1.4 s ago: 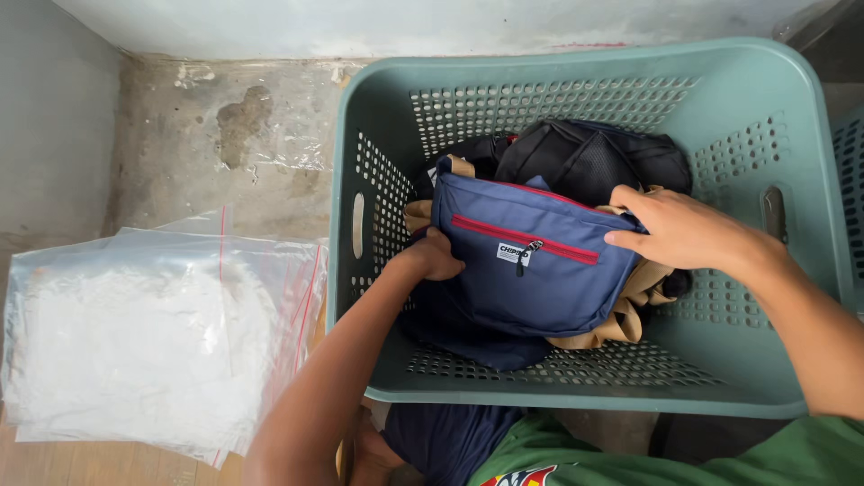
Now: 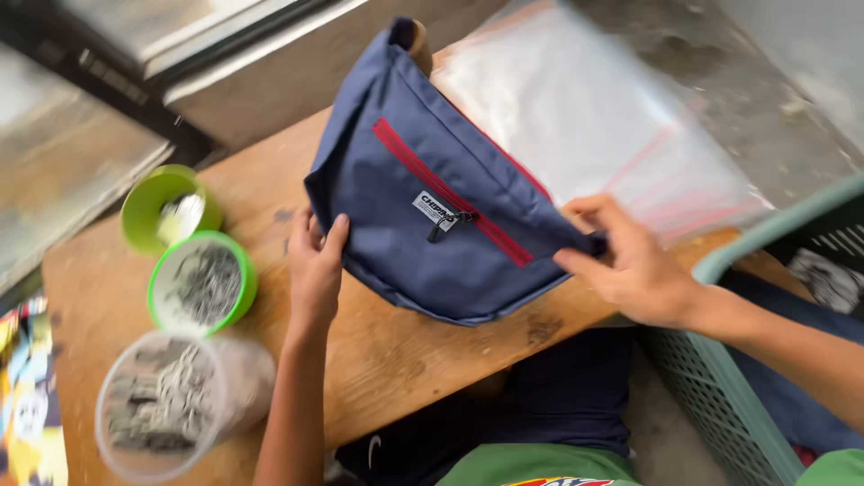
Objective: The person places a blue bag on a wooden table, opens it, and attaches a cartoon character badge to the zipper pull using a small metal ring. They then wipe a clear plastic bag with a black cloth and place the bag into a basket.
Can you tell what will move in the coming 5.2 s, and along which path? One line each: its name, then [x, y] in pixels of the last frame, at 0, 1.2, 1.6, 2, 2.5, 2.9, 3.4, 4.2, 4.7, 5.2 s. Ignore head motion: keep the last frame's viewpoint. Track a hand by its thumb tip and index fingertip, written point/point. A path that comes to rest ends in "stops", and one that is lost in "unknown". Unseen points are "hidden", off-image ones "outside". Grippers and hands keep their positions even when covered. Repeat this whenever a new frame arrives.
navy blue bag with red zippers: [439, 196] [402, 246] [403, 245] [396, 243] [397, 245] [400, 244] [407, 246] [410, 235] [422, 261] [424, 245]
small black cloth: hidden hidden hidden hidden hidden hidden [487, 165] [385, 307] [354, 246] [357, 248]
left hand: [341, 217]/[326, 197] [337, 246]/[302, 213] [336, 244]/[303, 211] [337, 245]/[304, 212] [338, 245]/[306, 211] [338, 244]/[306, 211] [345, 246]/[311, 214] [339, 244]/[340, 249] [333, 246]/[340, 251] [341, 248]/[342, 257]
right hand: [569, 256]/[569, 214] [490, 251]/[475, 234] [487, 249]/[478, 237] [459, 257]/[443, 246] [436, 270]/[447, 251] [415, 271]/[418, 239] [499, 170]/[486, 170] [399, 311]/[396, 305] [357, 236]/[337, 231] [354, 248]/[345, 243]

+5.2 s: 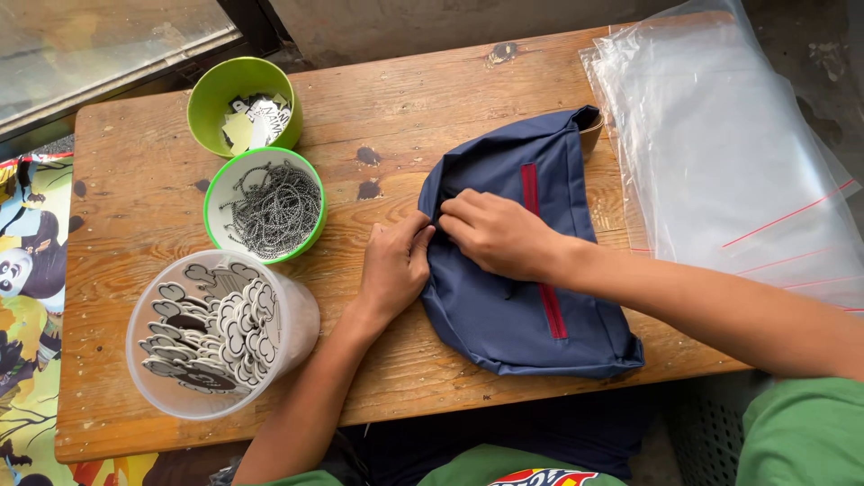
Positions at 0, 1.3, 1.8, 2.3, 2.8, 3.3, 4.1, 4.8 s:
navy blue bag with red zippers: [527, 250] [532, 277] [538, 274] [552, 275] [535, 276] [526, 257] [533, 257] [541, 258]
small black cloth: [452, 232] [496, 197] [534, 200] [488, 213] [518, 170] [458, 317] [563, 375] [576, 223]
left hand: [433, 227]/[430, 237] [438, 236]/[438, 243] [440, 236]/[443, 248] [466, 240]/[446, 246] [443, 232]/[435, 239] [428, 228]/[426, 239] [433, 226]/[432, 234] [498, 293]/[510, 253]
right hand: [451, 231]/[440, 222] [504, 207]/[511, 194] [548, 232]/[533, 206] [490, 247]/[477, 220] [517, 202]/[513, 188] [481, 339]/[454, 335] [582, 386]/[560, 380] [599, 240]/[596, 233]

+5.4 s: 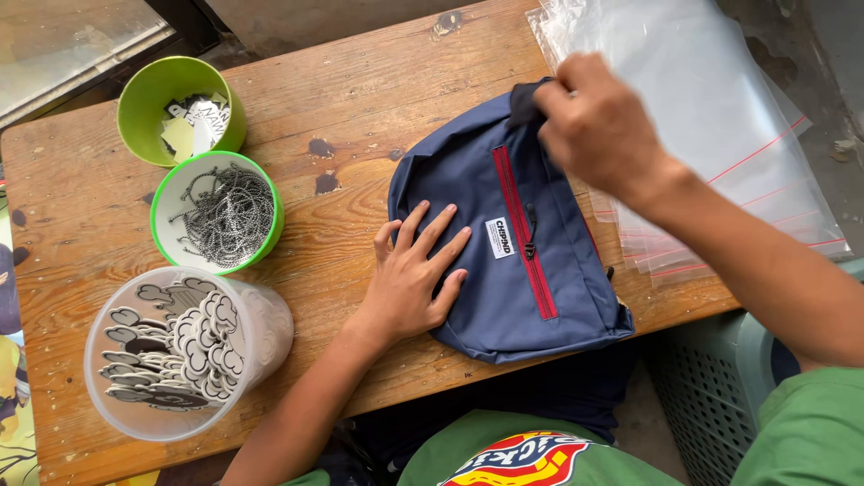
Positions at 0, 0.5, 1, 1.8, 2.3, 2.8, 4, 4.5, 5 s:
navy blue bag with red zippers: [504, 232] [505, 231] [500, 226] [503, 236] [500, 235] [497, 228] [514, 235] [490, 170] [473, 217]
small black cloth: [527, 105] [517, 196] [567, 313] [446, 137] [496, 125] [503, 300] [588, 240] [529, 168] [479, 107]
left hand: [462, 271]/[471, 233] [464, 282]/[470, 228] [461, 279]/[472, 227] [457, 283]/[468, 231] [458, 282]/[465, 230] [458, 274]/[471, 225] [393, 257]/[430, 228] [427, 256]/[408, 213] [419, 242]/[371, 201]
right hand: [553, 115]/[556, 108] [521, 196]/[514, 188] [593, 345]/[582, 333] [462, 152]/[455, 133] [513, 141]/[510, 126] [520, 298]/[506, 291] [633, 248]/[617, 226] outside/[583, 3] [500, 135]/[475, 113]

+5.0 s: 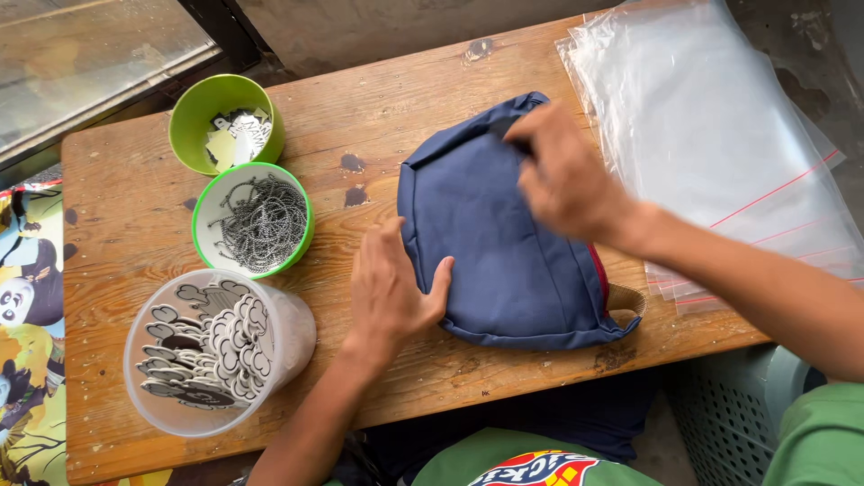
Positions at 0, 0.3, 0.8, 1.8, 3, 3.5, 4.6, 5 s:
navy blue bag with red zippers: [499, 236] [506, 242] [516, 233] [518, 243] [522, 253] [516, 229] stops
small black cloth: [510, 132] [489, 140] [463, 150] [436, 177] [433, 198] [456, 365] [532, 222] [575, 345]
left hand: [445, 259]/[401, 217] [453, 276]/[457, 245] [464, 281]/[477, 234] [466, 283]/[479, 236] [473, 279]/[457, 218] [433, 254]/[420, 209] [491, 293]/[495, 243] [490, 295]/[493, 242]
right hand: [529, 159]/[506, 138] [494, 192]/[488, 192] [468, 148]/[458, 147] [459, 183]/[434, 170] [447, 202]/[420, 188] [481, 371]/[458, 370] [546, 223]/[531, 220] [593, 349]/[574, 341]

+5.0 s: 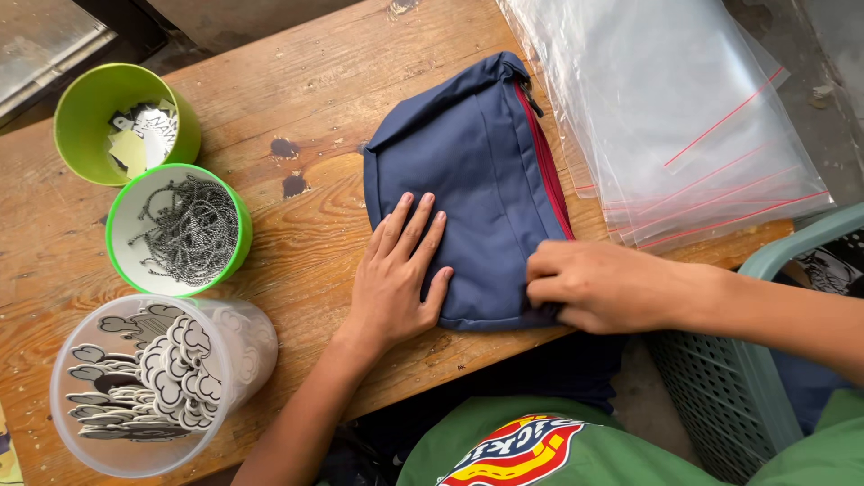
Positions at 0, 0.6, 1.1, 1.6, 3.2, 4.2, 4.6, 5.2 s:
navy blue bag with red zippers: [470, 200] [469, 199] [471, 200] [471, 205] [403, 40] [443, 166] [453, 165] [455, 166]
small black cloth: [543, 308] [534, 306] hidden hidden outside [587, 250] [610, 275] [609, 268]
left hand: [450, 270]/[445, 215] [450, 271]/[445, 216] [448, 273]/[447, 216] [446, 276]/[445, 217] [346, 246]/[340, 203] [550, 246]/[572, 228] [552, 245]/[571, 241] [552, 248]/[566, 246]
right hand: [560, 309]/[540, 304] [550, 301]/[520, 307] [532, 265]/[512, 248] [494, 166]/[487, 161] [529, 0]/outside [572, 265]/[580, 239] [584, 230]/[566, 245] [573, 240]/[572, 252]

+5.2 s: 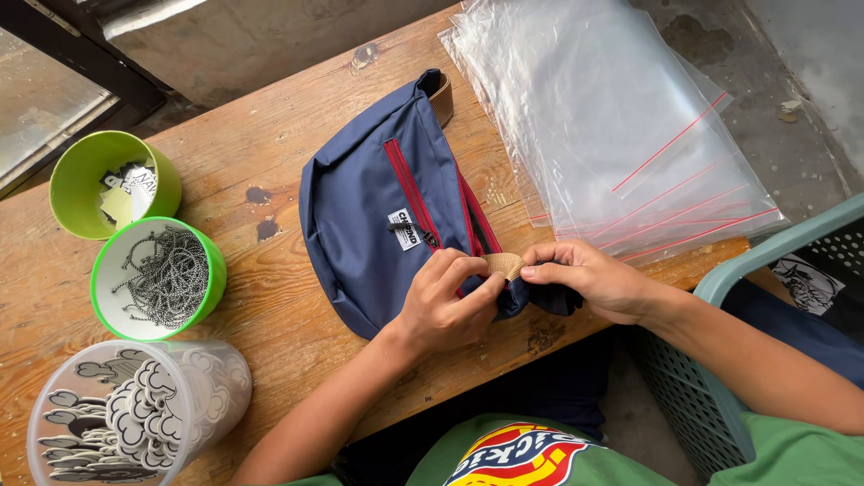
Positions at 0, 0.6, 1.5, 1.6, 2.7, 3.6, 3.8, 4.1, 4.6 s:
navy blue bag with red zippers: [400, 211] [405, 212] [404, 209] [405, 208] [408, 217] [408, 217] [410, 218] [411, 218] [420, 216]
small black cloth: [555, 297] [551, 291] [553, 288] [554, 288] [558, 281] [554, 268] [560, 263] [568, 269] [579, 260]
left hand: [489, 283]/[502, 280] [502, 292]/[505, 285] [515, 283]/[509, 273] [515, 283]/[510, 272] [501, 269]/[494, 277] [515, 281]/[512, 279] [522, 283]/[520, 283] [524, 283]/[522, 282] [542, 282]/[533, 279]
right hand: [520, 272]/[521, 283] [514, 262]/[528, 281] [524, 250]/[527, 259] [525, 248]/[528, 259] [534, 233]/[534, 242] [525, 272]/[506, 260] [529, 266]/[519, 263] [532, 267]/[520, 261] [545, 258]/[538, 244]

